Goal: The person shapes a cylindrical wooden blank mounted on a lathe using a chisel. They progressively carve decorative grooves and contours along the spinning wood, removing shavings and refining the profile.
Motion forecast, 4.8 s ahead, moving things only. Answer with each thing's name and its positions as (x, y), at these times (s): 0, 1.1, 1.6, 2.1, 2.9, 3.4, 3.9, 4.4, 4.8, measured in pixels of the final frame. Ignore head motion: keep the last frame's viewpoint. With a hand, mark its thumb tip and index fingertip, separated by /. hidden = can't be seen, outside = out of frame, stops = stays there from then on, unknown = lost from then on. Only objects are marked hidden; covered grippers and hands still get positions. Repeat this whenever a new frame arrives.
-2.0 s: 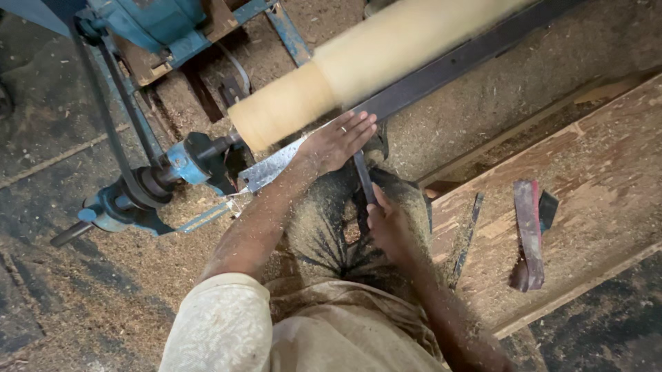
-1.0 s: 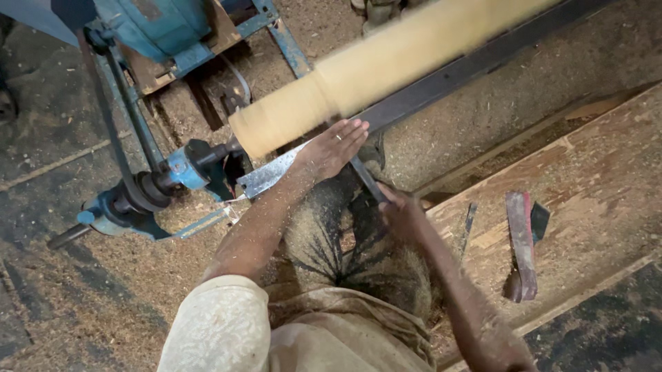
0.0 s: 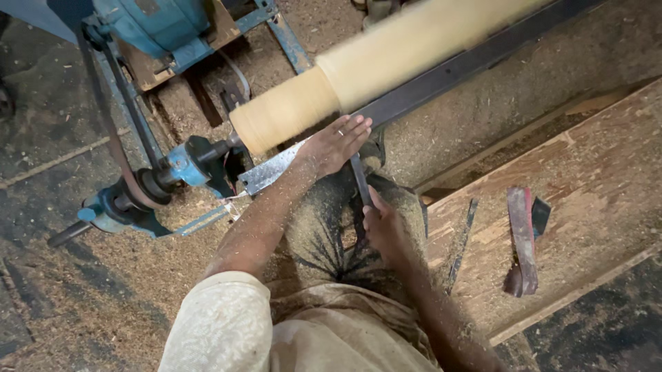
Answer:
flat steel chisel: (360, 176) (395, 161) (347, 228) (378, 177) (369, 172) (365, 172) (363, 171) (364, 167) (356, 174)
left hand: (347, 150)/(368, 130) (358, 168)/(371, 143) (350, 240)/(340, 225) (357, 191)/(359, 177) (344, 156)/(354, 134) (343, 157)/(352, 135) (342, 156)/(350, 133) (334, 161)/(340, 138) (333, 161)/(342, 138)
right hand: (366, 212)/(369, 190) (409, 189)/(404, 170) (376, 245)/(360, 228) (392, 210)/(388, 221) (380, 195)/(379, 169) (379, 202)/(374, 182) (375, 200)/(374, 176) (382, 191)/(369, 167) (368, 202)/(366, 182)

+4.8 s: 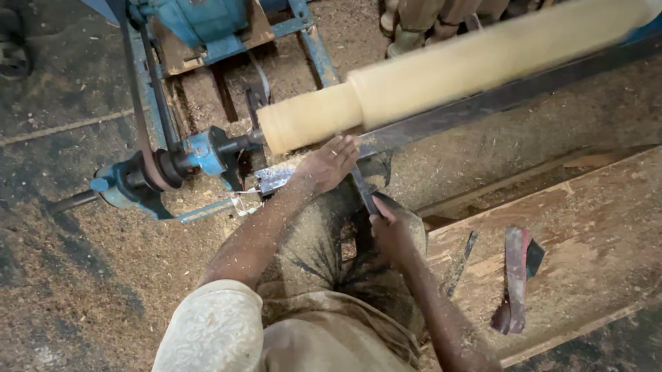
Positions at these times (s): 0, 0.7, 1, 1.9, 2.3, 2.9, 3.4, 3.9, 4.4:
flat steel chisel: (363, 188) (364, 188) (372, 184) (355, 189) (361, 186) (356, 185) (352, 189) (351, 185) (343, 189)
left hand: (342, 171)/(354, 150) (346, 168)/(356, 146) (345, 170)/(350, 150) (341, 166)/(353, 147) (332, 168)/(345, 148) (336, 162)/(346, 141) (333, 167)/(343, 147) (321, 174)/(330, 151) (332, 165)/(341, 146)
right hand: (372, 217)/(372, 197) (373, 219)/(374, 198) (389, 212)/(382, 187) (361, 220)/(360, 200) (381, 215)/(377, 195) (364, 214)/(363, 195) (359, 221)/(360, 201) (376, 215)/(374, 195) (342, 223)/(346, 205)

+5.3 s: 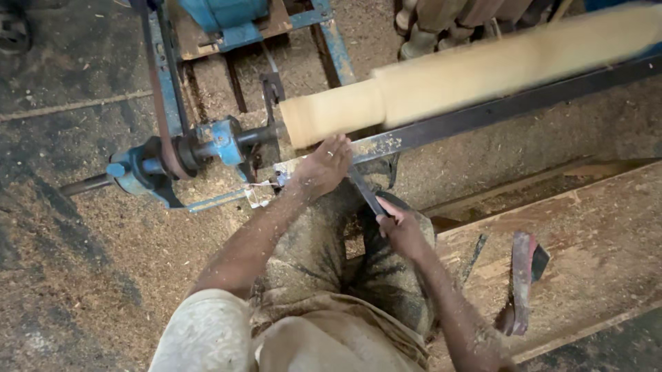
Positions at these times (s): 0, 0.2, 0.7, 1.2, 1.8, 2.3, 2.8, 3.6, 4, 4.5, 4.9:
flat steel chisel: (365, 191) (362, 190) (348, 193) (343, 195) (336, 197) (335, 199) (344, 195) (331, 200) (340, 198) (341, 198) (331, 200)
left hand: (337, 171)/(345, 148) (344, 166)/(356, 144) (333, 169)/(346, 148) (302, 169)/(319, 154) (322, 177)/(334, 154) (313, 176)/(325, 157) (320, 182)/(326, 158) (312, 177)/(326, 157) stops
right hand: (377, 217)/(374, 194) (369, 223)/(367, 206) (349, 223)/(352, 203) (362, 225)/(360, 202) (340, 227)/(341, 208) (344, 231)/(346, 209) (357, 220)/(351, 196) (336, 232)/(339, 211) (357, 225)/(354, 203) (354, 226)/(354, 206) (332, 229)/(331, 212)

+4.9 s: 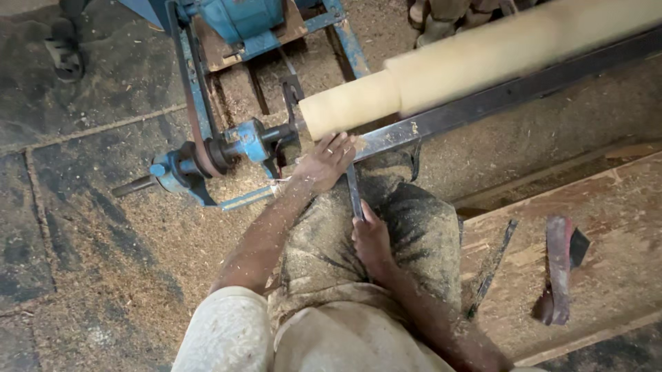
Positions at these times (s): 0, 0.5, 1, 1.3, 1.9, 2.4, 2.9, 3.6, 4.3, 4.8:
flat steel chisel: (354, 191) (363, 187) (373, 186) (379, 185) (372, 184) (379, 181) (385, 176) (385, 183) (391, 179) (396, 176)
left hand: (339, 169)/(351, 148) (339, 171)/(349, 148) (343, 170)/(346, 148) (353, 165)/(362, 143) (357, 163)/(367, 142) (354, 159)/(359, 143) (353, 162)/(354, 141) (373, 161)/(385, 140) (369, 150)/(368, 136) (371, 156)/(373, 140)
right hand: (356, 220)/(354, 203) (379, 215)/(377, 193) (392, 208)/(385, 190) (395, 213)/(390, 194) (374, 214)/(378, 194) (395, 211)/(393, 188) (405, 199)/(395, 175) (386, 211)/(388, 196) (404, 206)/(400, 182) (412, 202)/(406, 183)

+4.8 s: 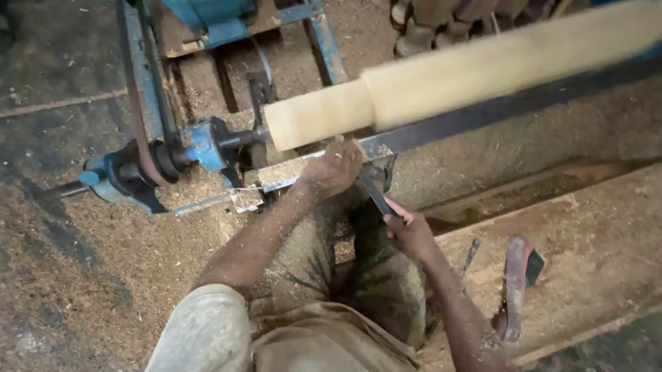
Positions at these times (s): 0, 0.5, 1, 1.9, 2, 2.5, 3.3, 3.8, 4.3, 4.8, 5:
flat steel chisel: (373, 192) (364, 196) (371, 196) (369, 192) (367, 191) (394, 201) (367, 217) (391, 198) (384, 197) (382, 199) (369, 201)
left hand: (349, 169)/(352, 152) (352, 168)/(366, 149) (356, 171)/(369, 151) (354, 165)/(367, 144) (355, 164)/(370, 145) (277, 191)/(284, 164) (312, 227)/(314, 198) (411, 226)/(400, 230) (367, 183)/(373, 166) (357, 183)/(377, 160) (354, 178)/(374, 160)
right hand: (387, 222)/(384, 200) (363, 227)/(361, 210) (374, 224)/(373, 204) (374, 221)/(372, 205) (369, 224)/(369, 207) (388, 232)/(393, 211) (371, 248)/(370, 222) (397, 256)/(399, 242) (396, 241)/(393, 224) (394, 236)/(389, 211) (370, 239)/(374, 218)

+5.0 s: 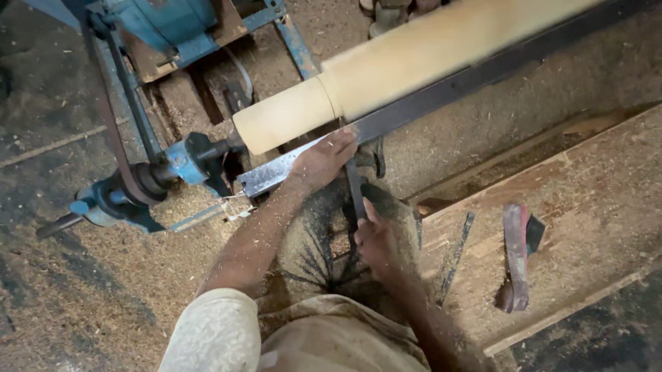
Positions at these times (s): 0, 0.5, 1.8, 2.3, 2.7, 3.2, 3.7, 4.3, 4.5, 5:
flat steel chisel: (355, 186) (364, 185) (365, 179) (369, 180) (362, 182) (355, 187) (356, 183) (363, 176) (359, 177) (367, 178)
left hand: (336, 166)/(353, 145) (339, 160)/(356, 142) (335, 153)/(349, 136) (336, 158)/(351, 138) (337, 157)/(350, 139) (341, 152)/(345, 138) (338, 155)/(352, 141) (338, 152)/(347, 132) (337, 151)/(349, 134) (342, 167)/(350, 140)
right hand: (361, 223)/(363, 202) (374, 219)/(374, 193) (377, 213)/(375, 187) (383, 211)/(378, 188) (374, 213)/(370, 189) (362, 215)/(363, 195) (364, 221)/(364, 196) (377, 209)/(376, 183) (373, 212)/(372, 189) (382, 209)/(379, 185)

